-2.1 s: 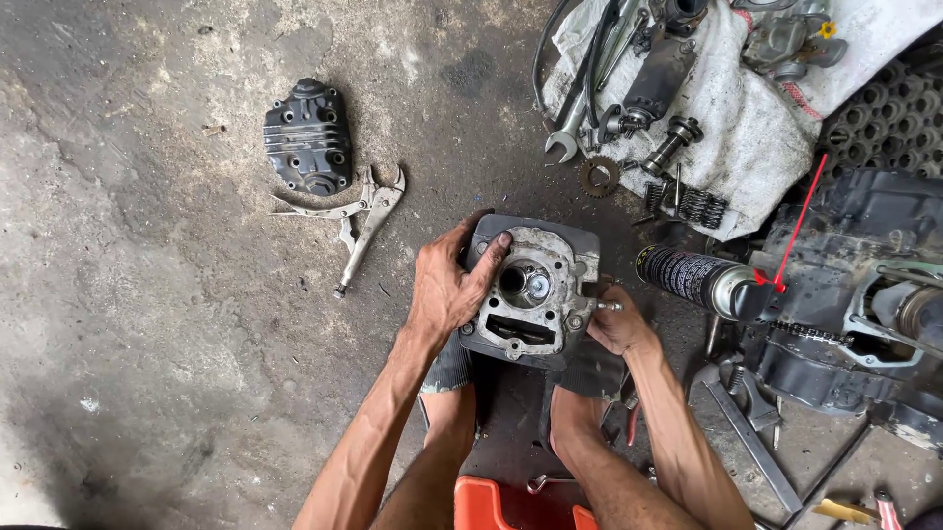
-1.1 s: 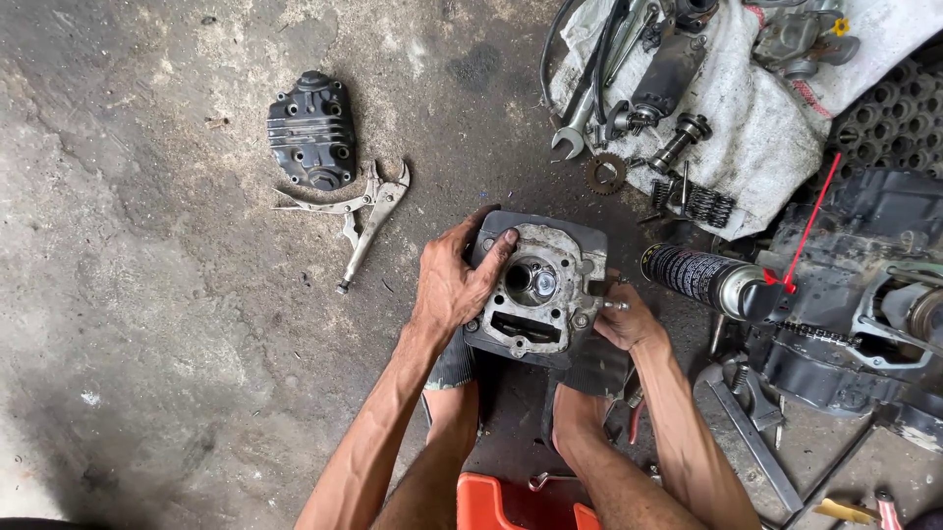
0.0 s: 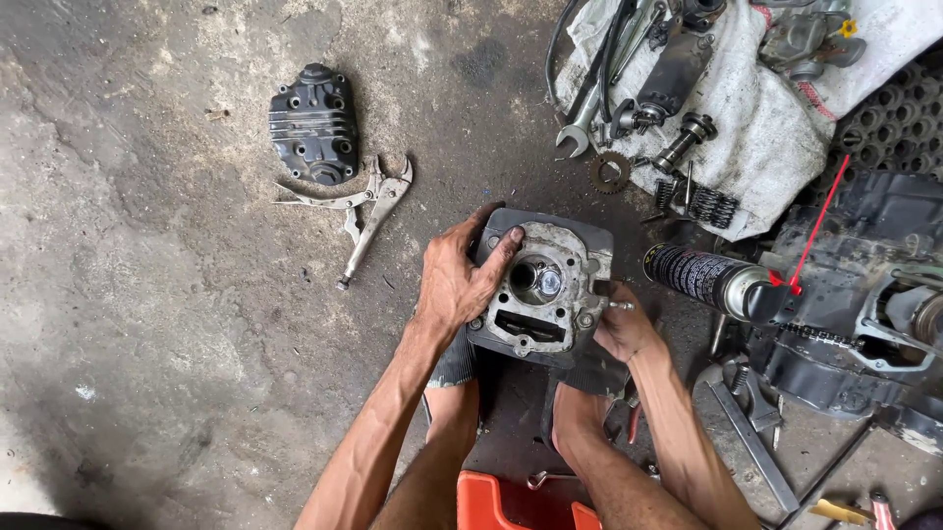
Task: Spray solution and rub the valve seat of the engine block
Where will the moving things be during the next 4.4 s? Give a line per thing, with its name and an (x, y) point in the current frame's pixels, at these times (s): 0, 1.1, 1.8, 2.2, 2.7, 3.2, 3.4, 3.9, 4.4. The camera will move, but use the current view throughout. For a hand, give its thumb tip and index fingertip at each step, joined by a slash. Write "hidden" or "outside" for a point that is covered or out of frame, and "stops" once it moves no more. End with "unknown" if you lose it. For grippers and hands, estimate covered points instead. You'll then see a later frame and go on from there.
finned metal cylinder head: (539, 286) (547, 291) (539, 293) (536, 293) (534, 296) (539, 290) (542, 275) (529, 242) (565, 269)
left hand: (522, 231)/(502, 204) (534, 313)/(530, 270) (566, 378)/(547, 276) (561, 390)/(552, 279) (567, 380)/(555, 284) (575, 381)/(556, 292) (587, 367)/(556, 286) (567, 285)/(487, 181) (586, 312)/(518, 204)
right hand: (583, 306)/(592, 298) (584, 311)/(592, 294) (607, 299)/(592, 293) (578, 324)/(582, 312) (573, 315)/(575, 308) (566, 300)/(561, 289) (575, 301)/(572, 290) (561, 235)/(544, 234) (621, 260)/(601, 255)

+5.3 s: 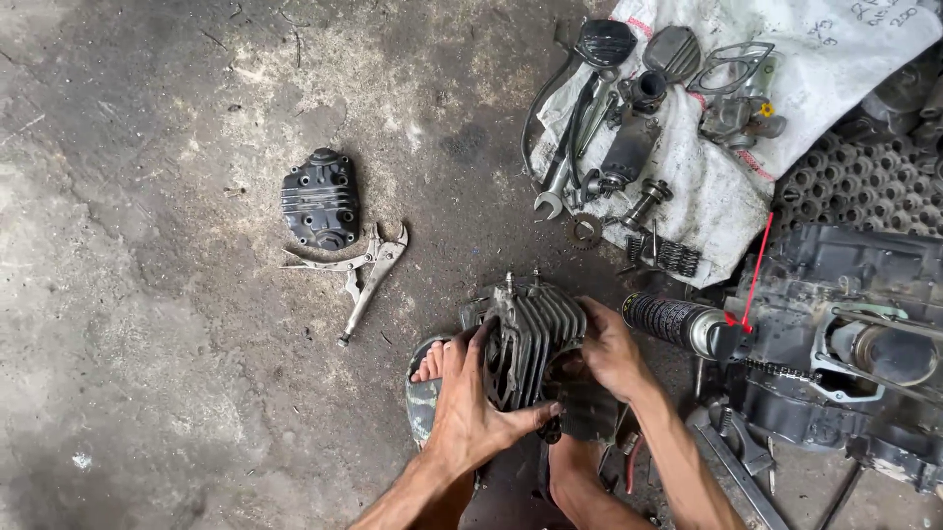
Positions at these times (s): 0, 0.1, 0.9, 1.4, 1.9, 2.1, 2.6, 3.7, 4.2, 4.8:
left hand: (558, 410)/(491, 316) (556, 410)/(490, 321) (544, 403)/(499, 332) (539, 408)/(500, 330) (552, 404)/(506, 335) (554, 412)/(506, 335) (548, 420)/(507, 331) (548, 417)/(510, 342) (544, 416)/(499, 332) (542, 416)/(480, 330)
right hand: (566, 333)/(557, 312) (575, 332)/(557, 313) (568, 322)/(558, 319) (563, 324)/(547, 299) (571, 319)/(554, 307) (564, 320)/(558, 318) (563, 323)/(549, 318) (579, 336)/(566, 304) (572, 330)/(552, 319) (599, 337)/(594, 302)

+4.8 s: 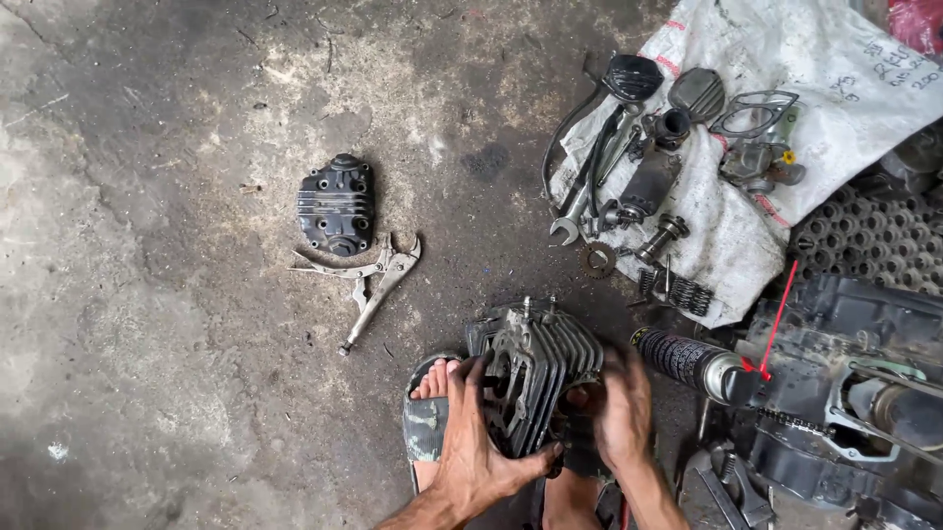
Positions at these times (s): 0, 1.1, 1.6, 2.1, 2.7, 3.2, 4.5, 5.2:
left hand: (552, 448)/(494, 353) (544, 458)/(433, 361) (540, 459)/(444, 359) (537, 462)/(437, 358) (535, 464)/(430, 359) (533, 459)/(427, 355) (519, 463)/(415, 358) (516, 454)/(426, 349)
right hand: (612, 370)/(606, 334) (576, 389)/(601, 342) (570, 400)/(609, 341) (581, 389)/(597, 340) (581, 387)/(584, 346) (582, 386)/(592, 347) (582, 385)/(586, 349) (584, 384)/(594, 349)

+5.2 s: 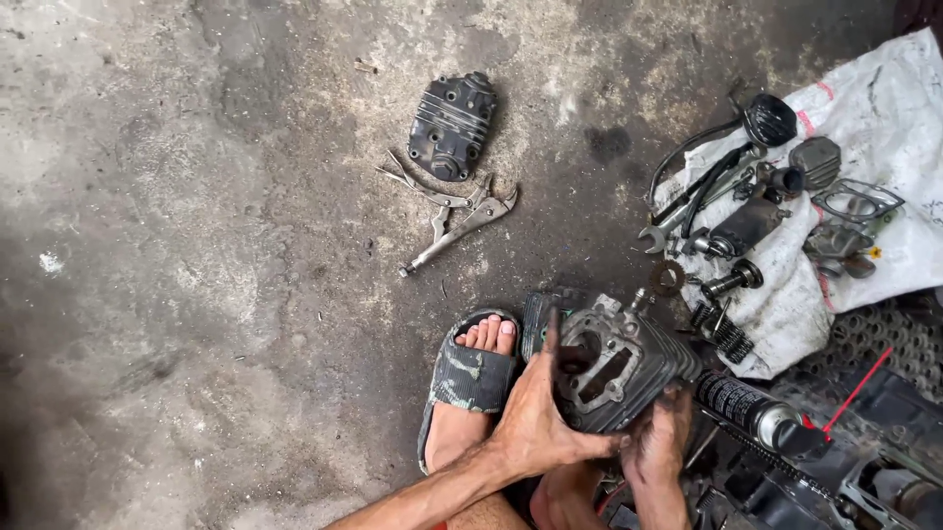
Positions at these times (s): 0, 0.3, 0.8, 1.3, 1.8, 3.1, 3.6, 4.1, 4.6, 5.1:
finned metal cylinder head: (623, 367) (623, 363) (632, 368) (631, 367) (633, 367) (642, 375) (641, 374) stops
left hand: (626, 432)/(544, 300) (624, 437)/(547, 311) (621, 437)/(558, 318) (626, 424)/(550, 306) (631, 424)/(547, 305) (636, 431)/(576, 318) (632, 430)/(563, 309) (579, 348)/(557, 294) (586, 384)/(583, 331) (557, 379)/(543, 326)
right hand: (662, 387)/(667, 358) (661, 386)/(663, 354) (667, 386)/(677, 345) (653, 390)/(677, 356) (656, 386)/(660, 358) (659, 368)/(695, 341) (657, 367)/(692, 344) (659, 369)/(689, 349) (656, 367)/(694, 344) (655, 371)/(702, 346)

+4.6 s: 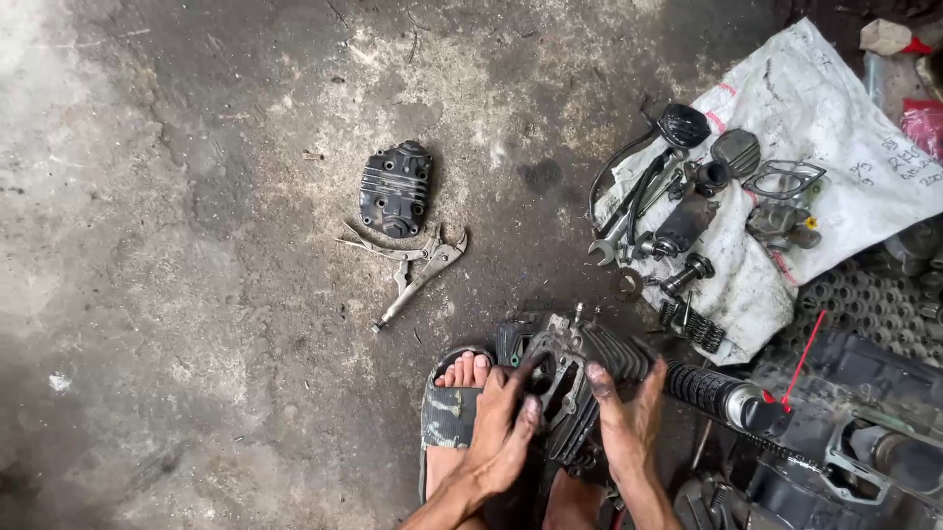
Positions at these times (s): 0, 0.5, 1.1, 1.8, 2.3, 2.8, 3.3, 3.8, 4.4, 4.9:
left hand: (527, 404)/(532, 355) (500, 404)/(494, 357) (511, 408)/(515, 364) (522, 412)/(531, 366) (531, 414)/(545, 369) (520, 419)/(537, 366) (513, 406)/(531, 368) (526, 417)/(536, 369) (507, 407)/(518, 367) (507, 408)/(515, 364)
right hand: (599, 375)/(640, 346) (599, 379)/(647, 347) (600, 378)/(645, 348) (602, 380)/(652, 348) (668, 387)/(670, 365) (698, 400)/(659, 358) (689, 397)/(666, 357) (699, 398)/(653, 387) (670, 401)/(647, 382) (672, 400)/(646, 386)

